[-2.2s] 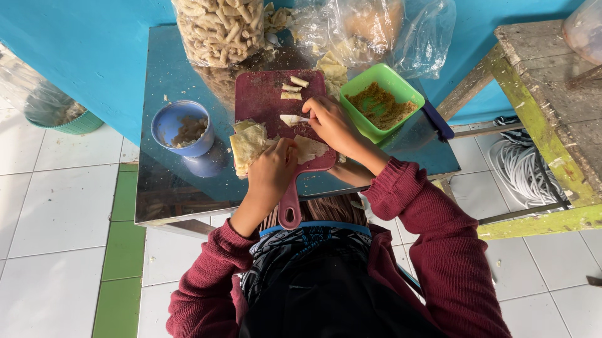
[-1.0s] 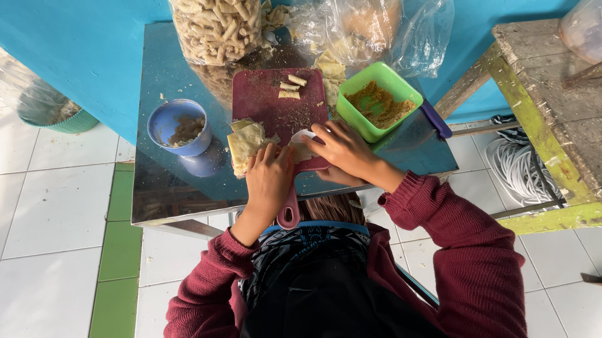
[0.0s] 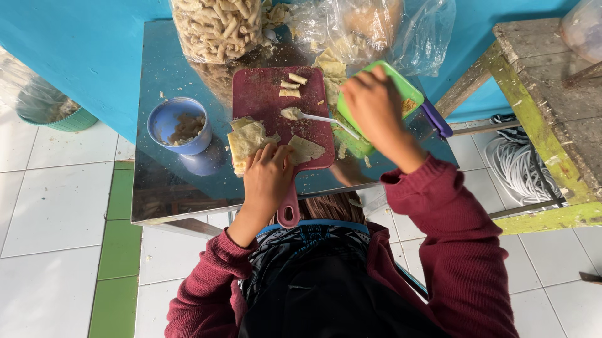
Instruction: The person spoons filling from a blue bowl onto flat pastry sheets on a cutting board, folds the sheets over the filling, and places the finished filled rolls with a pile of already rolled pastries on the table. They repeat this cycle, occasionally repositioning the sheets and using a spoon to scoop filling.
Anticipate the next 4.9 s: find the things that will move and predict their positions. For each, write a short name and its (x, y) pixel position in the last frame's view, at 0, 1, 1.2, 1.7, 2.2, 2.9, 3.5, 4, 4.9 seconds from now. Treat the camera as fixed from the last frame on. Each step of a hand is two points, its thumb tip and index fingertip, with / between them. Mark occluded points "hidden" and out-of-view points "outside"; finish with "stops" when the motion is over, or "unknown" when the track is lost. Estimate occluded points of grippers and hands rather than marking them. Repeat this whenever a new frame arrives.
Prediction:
right hand: (345, 94)/(351, 94) (372, 110)/(367, 107) (374, 99)/(373, 98) (297, 150)/(298, 146) (306, 151)/(306, 146) (302, 153)/(301, 149) (319, 149)/(322, 143) (305, 150)/(306, 143) (306, 163)/(305, 152)

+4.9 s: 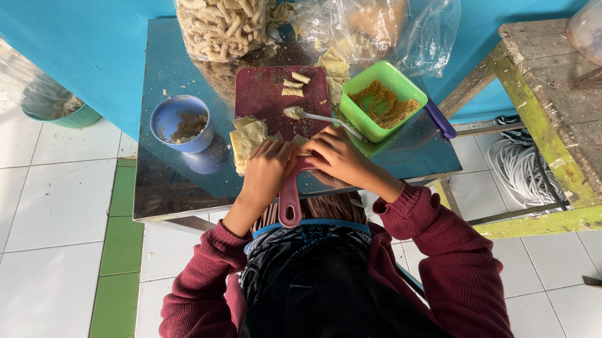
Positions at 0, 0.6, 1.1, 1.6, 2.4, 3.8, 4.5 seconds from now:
pastry wrapper for a filled roll: (301, 147) (300, 148) (300, 141) (300, 143) (298, 138) (299, 76) (305, 83)
small flattened pastry roll: (293, 92) (293, 92) (293, 92) (293, 92) (293, 92) (293, 92) (298, 107)
left hand: (295, 153)/(292, 149) (298, 149)/(294, 145) (298, 151)/(295, 145) (295, 149)/(295, 142) (289, 148)/(291, 135) (256, 140)/(252, 140) (291, 147)/(300, 121)
right hand: (308, 163)/(307, 152) (308, 149)/(308, 145) (309, 154)/(307, 147) (310, 156)/(308, 144) (308, 150)/(304, 138) (305, 89)/(304, 87) (303, 110)/(306, 102)

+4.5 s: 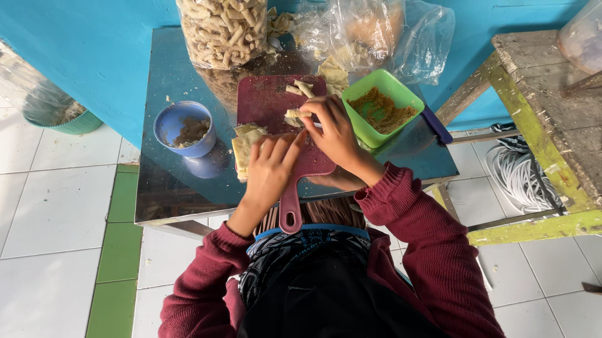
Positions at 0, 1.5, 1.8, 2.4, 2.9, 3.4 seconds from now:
small flattened pastry roll: (298, 114) (294, 101) (294, 101) (294, 101) (294, 101) hidden
thin pale pastry sheet: (248, 141) (252, 145) (253, 145) (248, 149) (246, 149) (281, 98)
left hand: (290, 153)/(300, 128) (240, 146)/(238, 139) (240, 145)/(239, 138) (229, 153)/(230, 138) (235, 163)/(229, 146) (244, 159)/(244, 149)
right hand: (303, 116)/(306, 108) (259, 136)/(249, 129) (255, 135)/(255, 130) (252, 154)/(251, 146) (250, 153)/(248, 146) (292, 90)/(287, 88)

